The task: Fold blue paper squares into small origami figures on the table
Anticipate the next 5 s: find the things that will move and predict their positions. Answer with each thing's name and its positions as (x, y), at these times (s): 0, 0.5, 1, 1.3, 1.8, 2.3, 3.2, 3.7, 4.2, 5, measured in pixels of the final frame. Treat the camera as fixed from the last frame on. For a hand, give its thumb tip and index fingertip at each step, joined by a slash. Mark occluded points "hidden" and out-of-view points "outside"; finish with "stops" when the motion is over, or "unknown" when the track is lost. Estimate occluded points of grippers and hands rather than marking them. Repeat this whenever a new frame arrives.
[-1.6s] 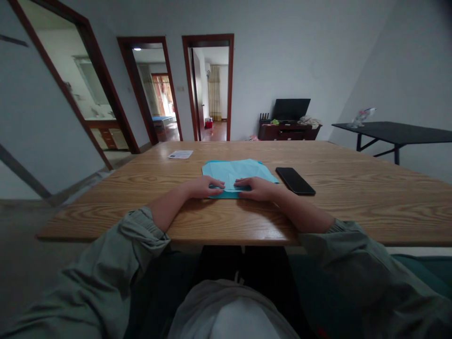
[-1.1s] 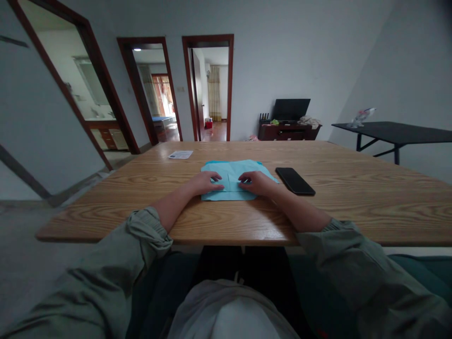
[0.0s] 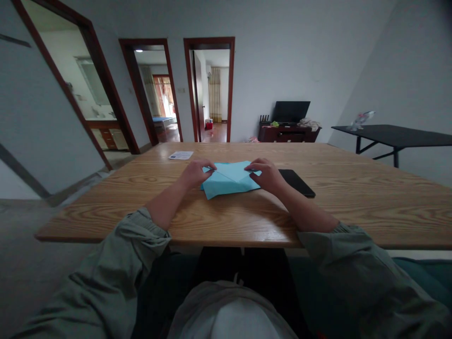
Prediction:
light blue folded origami paper: (231, 173) (233, 188) (233, 189) (233, 188) (234, 188) (234, 187) (233, 181) (234, 177) (231, 177) (229, 176)
left hand: (213, 173)/(216, 172) (209, 187)/(215, 186) (213, 185)/(214, 185) (214, 185)/(216, 182) (220, 189)/(217, 189) (225, 196)/(219, 183) (222, 186)/(221, 182) (219, 178)/(217, 182) (216, 176)/(212, 182) (214, 175)/(212, 178)
right hand: (250, 175)/(245, 172) (257, 189)/(250, 187) (254, 187)/(251, 187) (252, 186)/(250, 184) (251, 188)/(254, 192) (245, 195)/(254, 191) (244, 192)/(246, 179) (247, 182)/(251, 177) (251, 186)/(252, 178) (251, 184)/(248, 183)

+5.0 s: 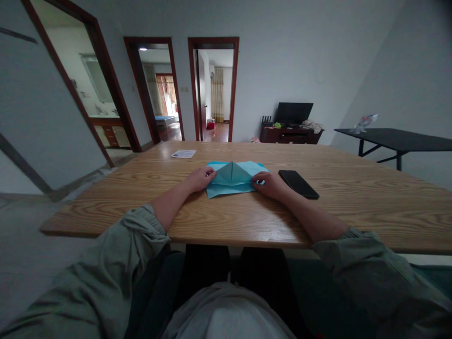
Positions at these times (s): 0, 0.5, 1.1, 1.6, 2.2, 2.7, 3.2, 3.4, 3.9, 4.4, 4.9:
light blue folded origami paper: (232, 175) (235, 173) (235, 175) (235, 179) (235, 179) (237, 167) (237, 165) (237, 165) (236, 165) (231, 175) (242, 183)
left hand: (217, 174)/(215, 177) (216, 184)/(214, 178) (214, 182)/(214, 181) (215, 185)/(216, 183) (218, 191)/(218, 183) (219, 175)/(215, 168) (215, 176)/(214, 174) (216, 176)/(212, 169) (218, 172)/(212, 167) (228, 182)/(225, 168) (248, 197)/(251, 188)
right hand: (255, 184)/(252, 183) (255, 182)/(255, 183) (255, 184)/(256, 183) (256, 186)/(254, 185) (256, 185)/(257, 183) (255, 177)/(259, 171) (257, 175)/(260, 174) (258, 175)/(262, 170) (257, 174)/(260, 171) (251, 178)/(254, 176) (253, 185)/(253, 180)

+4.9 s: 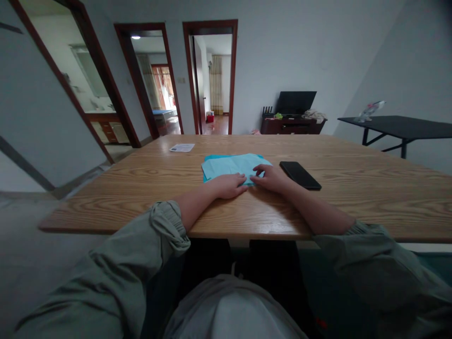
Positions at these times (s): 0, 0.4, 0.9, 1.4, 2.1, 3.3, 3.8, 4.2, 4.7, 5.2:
light blue folded origami paper: (242, 176) (244, 175) (243, 175) (239, 174) (232, 175) (232, 176) (233, 175) (235, 173) (234, 176) (235, 179)
left hand: (248, 190)/(250, 181) (251, 193)/(253, 182) (251, 193)/(254, 182) (245, 188)/(246, 174) (211, 179)/(208, 177) (214, 181)/(211, 183) (219, 184)/(216, 177) (218, 184)/(215, 178) (214, 182)/(214, 180) (211, 181)/(214, 179)
right hand: (253, 178)/(253, 173) (258, 180)/(257, 180) (256, 183)/(254, 184) (251, 193)/(249, 178) (251, 193)/(250, 179) (252, 181)/(256, 184) (250, 181)/(251, 177) (253, 182)/(253, 175) (257, 182)/(256, 181) (259, 181)/(258, 181)

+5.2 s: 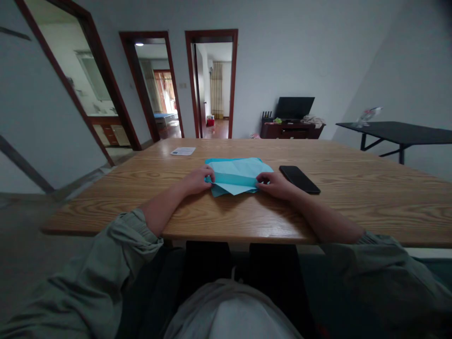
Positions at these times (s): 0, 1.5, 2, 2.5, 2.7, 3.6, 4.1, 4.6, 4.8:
light blue folded origami paper: (234, 183) (235, 163) (235, 169) (237, 167) (232, 164) (228, 154) (233, 152) (236, 155) (238, 158)
left hand: (211, 185)/(214, 183) (218, 154)/(217, 157) (223, 155)/(223, 162) (222, 153)/(226, 162) (224, 150)/(232, 156) (244, 156)/(243, 155) (241, 160)/(241, 155) (242, 161)/(242, 158) (240, 162)/(239, 157)
right hand: (258, 186)/(257, 185) (254, 176)/(253, 159) outside/(255, 331) (253, 224)/(231, 191) (233, 181)/(233, 153) (236, 169)/(233, 149) (236, 167)/(233, 152) stops

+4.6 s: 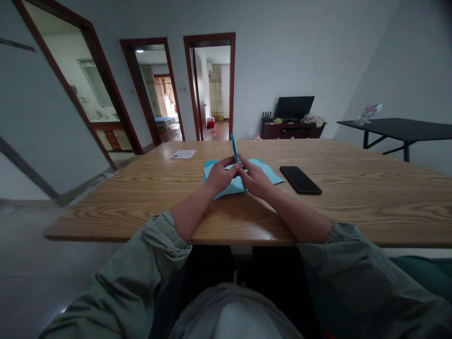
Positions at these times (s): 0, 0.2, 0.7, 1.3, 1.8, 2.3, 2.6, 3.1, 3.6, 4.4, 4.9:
light blue folded origami paper: (237, 158) (238, 161) (236, 166) (237, 185) (234, 188) (236, 189) (235, 190) (235, 189) (235, 190) (232, 182) (234, 167)
left hand: (242, 164)/(242, 161) (240, 165)/(239, 159) (227, 166)/(230, 153) (222, 188)/(230, 180) (229, 192)/(234, 181) (227, 197)/(234, 183) (227, 186)/(226, 189) (225, 183)/(228, 175) (231, 190)/(232, 186) (233, 163)/(236, 174) (225, 164)/(222, 149)
right hand: (238, 168)/(234, 156) (239, 169)/(233, 158) (244, 164)/(240, 159) (253, 183)/(245, 182) (242, 191)/(234, 183) (240, 197)/(236, 183) (243, 189)/(238, 186) (242, 183)/(242, 186) (239, 188)/(237, 184) (245, 166)/(237, 160) (250, 174)/(240, 161)

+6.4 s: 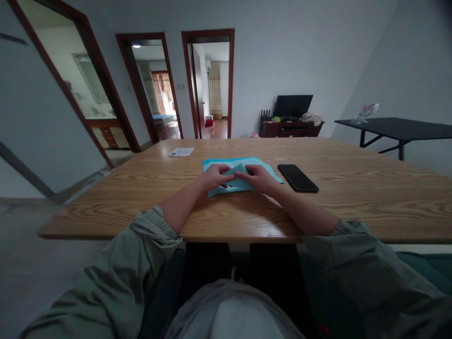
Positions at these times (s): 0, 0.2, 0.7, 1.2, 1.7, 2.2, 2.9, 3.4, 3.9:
light blue folded origami paper: (237, 174) (238, 175) (240, 172) (237, 165) (239, 165) (237, 168) (235, 169) (237, 173) (238, 172)
left hand: (238, 177)/(235, 175) (239, 178)/(233, 177) (236, 171)/(231, 171) (236, 166)/(236, 159) (243, 166)/(241, 156) (233, 169)/(238, 156) (238, 169)/(232, 158) (238, 177)/(237, 172) (238, 179)/(240, 174)
right hand: (236, 174)/(242, 179) (237, 175)/(241, 179) (245, 165)/(242, 168) (234, 173)/(230, 156) (239, 170)/(232, 156) (243, 172)/(237, 156) (246, 172)/(237, 162) (242, 174)/(239, 173) (239, 174)/(237, 170)

